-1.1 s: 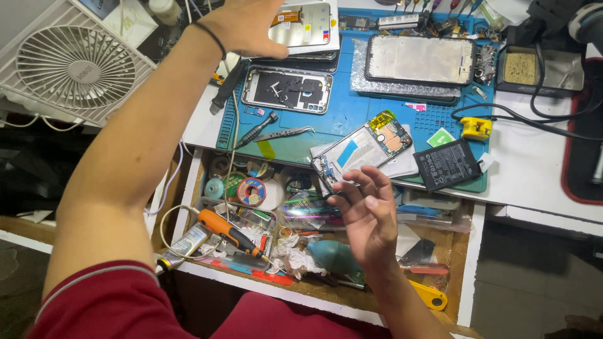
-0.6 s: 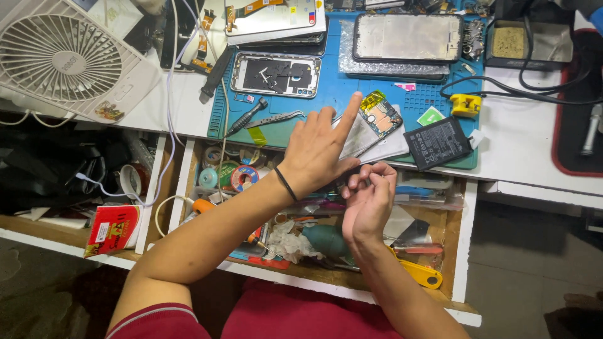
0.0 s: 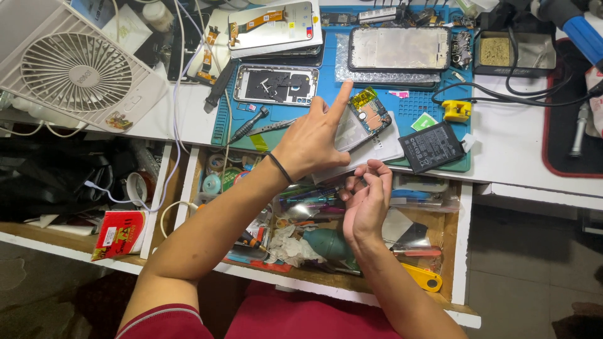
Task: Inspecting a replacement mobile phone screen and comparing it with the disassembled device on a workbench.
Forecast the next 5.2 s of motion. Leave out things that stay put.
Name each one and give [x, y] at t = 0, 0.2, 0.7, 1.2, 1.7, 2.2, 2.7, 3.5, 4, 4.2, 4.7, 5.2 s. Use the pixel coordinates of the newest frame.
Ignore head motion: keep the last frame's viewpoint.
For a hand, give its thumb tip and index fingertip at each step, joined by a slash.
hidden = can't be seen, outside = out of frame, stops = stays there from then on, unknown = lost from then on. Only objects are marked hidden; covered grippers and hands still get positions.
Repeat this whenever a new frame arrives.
disassembled phone chassis with yellow tape and exposed circuit board: [347, 130] [349, 124] [364, 151] [355, 146] [362, 155] [375, 153] [363, 168] [352, 173] stops
left hand: [342, 159]/[349, 81] [344, 162]/[339, 76] [331, 161]/[314, 110] [316, 175]/[327, 154] [327, 183]/[332, 164] [349, 200]/[352, 183] [357, 164]/[365, 105] [345, 152]/[367, 84] [350, 152]/[367, 86] [346, 159]/[351, 74] [339, 120]/[317, 43] [334, 114]/[308, 43]
right hand: [366, 174]/[372, 163] [369, 172]/[369, 155] [393, 161]/[363, 137] [386, 152]/[349, 127] [399, 141]/[343, 135] [415, 145]/[360, 133] [396, 151]/[345, 138] [390, 158]/[323, 160] [393, 156]/[328, 160] [395, 156]/[330, 163] [388, 153]/[327, 155] [392, 154]/[334, 152]

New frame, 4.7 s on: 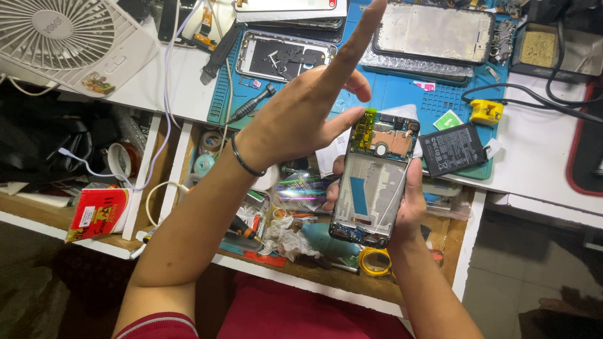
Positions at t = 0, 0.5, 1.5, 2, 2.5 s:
disassembled phone chassis with yellow tape and exposed circuit board: [375, 179] [379, 179] [376, 191] [383, 188] [374, 191]
left hand: [364, 116]/[364, 21] [361, 108]/[348, 18] [356, 125]/[368, 48] [370, 151]/[373, 141] [374, 149]/[384, 134]
right hand: [418, 161]/[345, 153] [421, 162]/[353, 151] [418, 165]/[378, 127] [424, 165]/[387, 127] [417, 170]/[369, 151]

